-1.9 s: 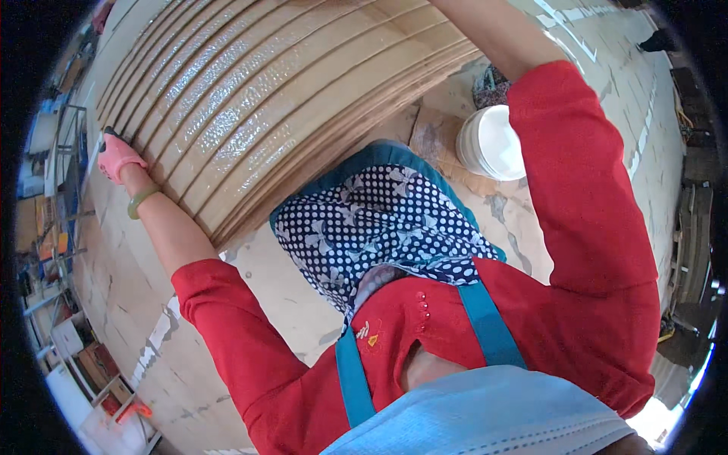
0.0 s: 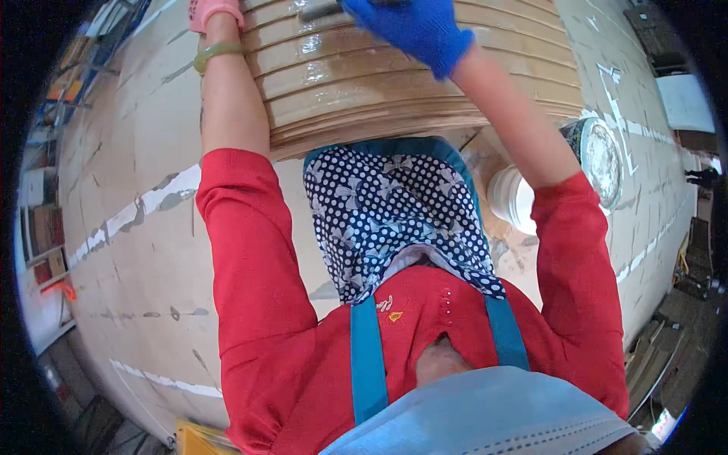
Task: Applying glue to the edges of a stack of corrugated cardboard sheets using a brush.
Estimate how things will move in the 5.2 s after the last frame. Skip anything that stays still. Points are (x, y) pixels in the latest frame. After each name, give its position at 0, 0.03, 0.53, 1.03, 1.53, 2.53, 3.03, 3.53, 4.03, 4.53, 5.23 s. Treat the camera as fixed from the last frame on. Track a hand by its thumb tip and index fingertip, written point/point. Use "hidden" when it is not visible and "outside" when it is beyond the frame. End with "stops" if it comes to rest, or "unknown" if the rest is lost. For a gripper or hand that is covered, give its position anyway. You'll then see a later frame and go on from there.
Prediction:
wide glue brush: (330, 8) (317, 5) (409, 36) (477, 76) (520, 111) (486, 128) (510, 85) (395, 141) (359, 103) (326, 48) (505, 96)
left hand: outside outside outside outside/(206, 4) outside/(200, 4) (213, 45)/(183, 56) (213, 46)/(183, 60) (215, 43)/(185, 55) (231, 43)/(197, 47) (223, 39)/(190, 49) (218, 44)/(187, 53)
right hand: (347, 33)/(355, 26) (336, 10)/(349, 9) outside outside (538, 116)/(531, 113) (510, 139)/(517, 135) (535, 82)/(530, 68) (393, 170)/(388, 159) (354, 141)/(349, 127) (333, 56)/(328, 49) (526, 5)/(519, 15)

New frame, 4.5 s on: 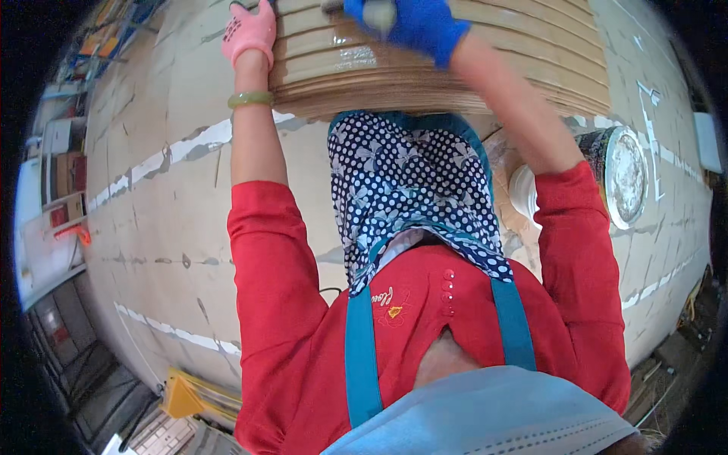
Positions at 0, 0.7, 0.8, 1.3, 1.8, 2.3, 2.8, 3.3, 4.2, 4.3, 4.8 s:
wide glue brush: (358, 9) (532, 79) (551, 93) (487, 166) (498, 167) stops
fanned stack of corrugated cardboard sheets: (444, 23) (444, 23) (444, 23) (444, 23) (444, 23) (440, 11) (445, 19) (435, 28) (436, 38) (442, 22) (446, 28)
left hand: outside/(234, 4) (263, 2)/(232, 8) (260, 4)/(228, 11) (228, 64)/(222, 85) (243, 60)/(232, 90) (233, 58)/(212, 82) (209, 61)/(223, 61) (214, 59)/(212, 69) (234, 62)/(216, 82) (232, 47)/(220, 74) (210, 71)/(209, 75)
right hand: (364, 17)/(360, 11) outside/(554, 6) (568, 90)/(563, 90) (494, 160)/(493, 158) (543, 145)/(539, 141) (598, 86)/(593, 60) (610, 78)/(601, 80) (598, 70)/(597, 73) (603, 83)/(598, 67) (621, 81)/(616, 82) (603, 76)/(597, 81)

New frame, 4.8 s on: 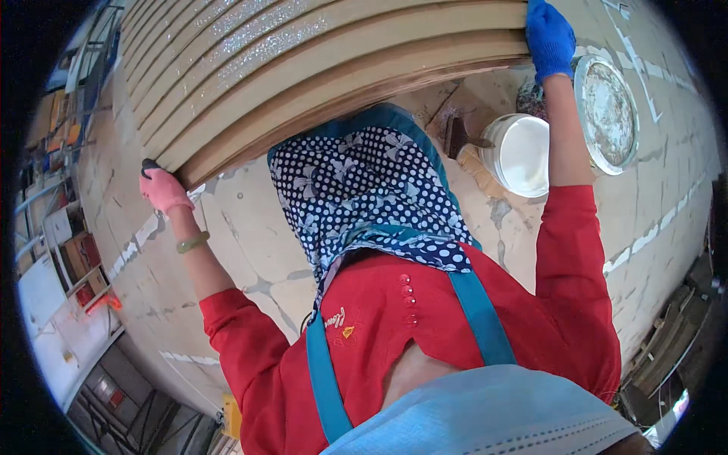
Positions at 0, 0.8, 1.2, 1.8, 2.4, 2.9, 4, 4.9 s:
fanned stack of corrugated cardboard sheets: (301, 40) (309, 46) (238, 37) (302, 43) (294, 51) (300, 54) (300, 37) (302, 45)
left hand: (144, 168)/(147, 167) (153, 170)/(163, 181) (133, 171)/(152, 178) (152, 158)/(155, 164) (142, 133)/(159, 140) (147, 129)/(163, 133) (148, 157)/(152, 159) (175, 162)/(169, 161)
right hand: outside/(533, 9) (554, 9)/(560, 27) outside/(556, 27) outside/(533, 13) outside outside outside/(527, 4) (526, 20)/(535, 26)

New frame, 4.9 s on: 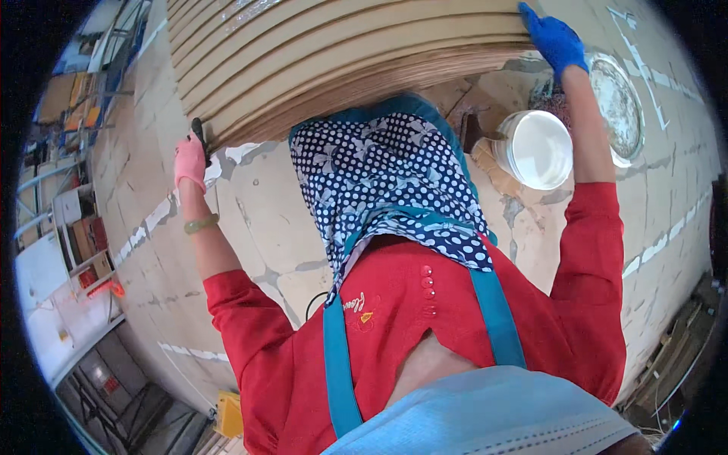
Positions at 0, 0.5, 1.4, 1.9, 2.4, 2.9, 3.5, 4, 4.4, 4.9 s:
fanned stack of corrugated cardboard sheets: (330, 28) (319, 11) (326, 33) (285, 10) (328, 28) (330, 38) (328, 31) (330, 29) (320, 32) (309, 28)
left hand: (195, 137)/(188, 137) (166, 132)/(175, 125) (181, 143)/(189, 156) (153, 137)/(169, 130) (175, 138)/(178, 142) (182, 127)/(187, 134) (179, 99)/(188, 96) (186, 113)/(188, 108) (184, 116)/(186, 116) (163, 94)/(175, 91)
right hand: (528, 12)/(536, 20) outside/(524, 3) (537, 7)/(530, 11) outside outside/(529, 12) outside/(528, 9) outside outside outside outside

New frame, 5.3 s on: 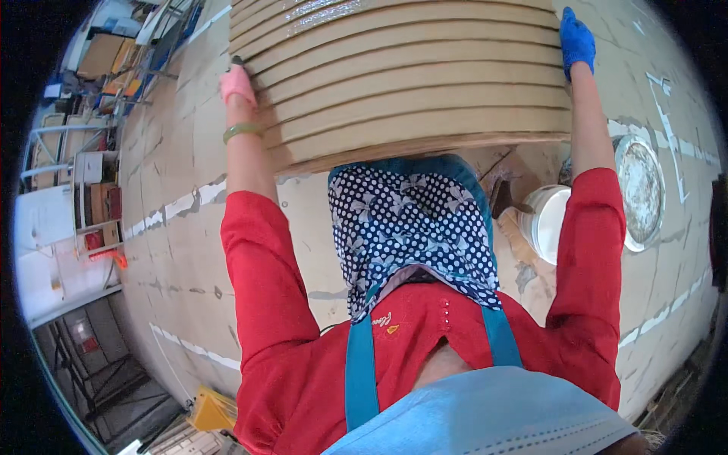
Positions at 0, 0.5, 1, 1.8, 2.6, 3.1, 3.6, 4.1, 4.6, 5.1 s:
fanned stack of corrugated cardboard sheets: (398, 63) (396, 61) (386, 45) (390, 59) (413, 90) (412, 86) (368, 64) (398, 77) (408, 93) (409, 97)
left hand: (234, 62)/(234, 75) (239, 69)/(238, 75) (232, 54)/(233, 60) (224, 69)/(219, 75) (237, 147)/(234, 156) (231, 141)/(238, 146) (178, 154)/(194, 136) (221, 141)/(219, 138) (235, 130)/(234, 135) (238, 126)/(238, 132)
right hand: (563, 15)/(562, 26) (556, 15)/(560, 21) outside/(548, 5) outside/(545, 1) (591, 109)/(586, 121) (574, 95)/(584, 120) (624, 86)/(595, 86) (593, 86)/(584, 92) (589, 84)/(590, 88) (585, 78)/(587, 86)

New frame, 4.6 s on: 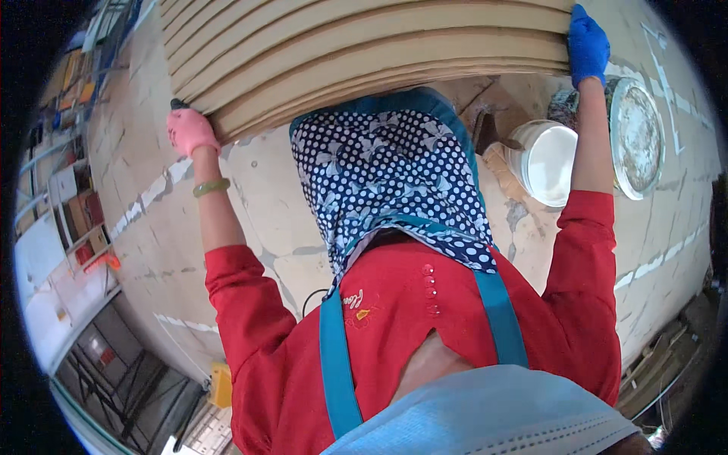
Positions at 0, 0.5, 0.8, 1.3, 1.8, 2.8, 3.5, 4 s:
wide glue brush: (489, 134) (489, 134) (489, 134) (489, 134) (489, 134) (504, 148) (555, 157) (581, 185)
fanned stack of corrugated cardboard sheets: (353, 28) (355, 32) (354, 34) (339, 13) outside stops
left hand: (179, 113)/(180, 118) (179, 109)/(183, 114) (175, 103)/(178, 110) (177, 78)/(179, 100) (166, 53)/(177, 59) (168, 49)/(166, 73) (163, 47)/(157, 74) (162, 48)/(159, 74)
right hand: (578, 13)/(578, 17) (572, 7)/(574, 15) (575, 3)/(574, 13) outside (584, 86)/(579, 72) (512, 149)/(508, 143) (556, 152)/(554, 154) (591, 197)/(585, 187)

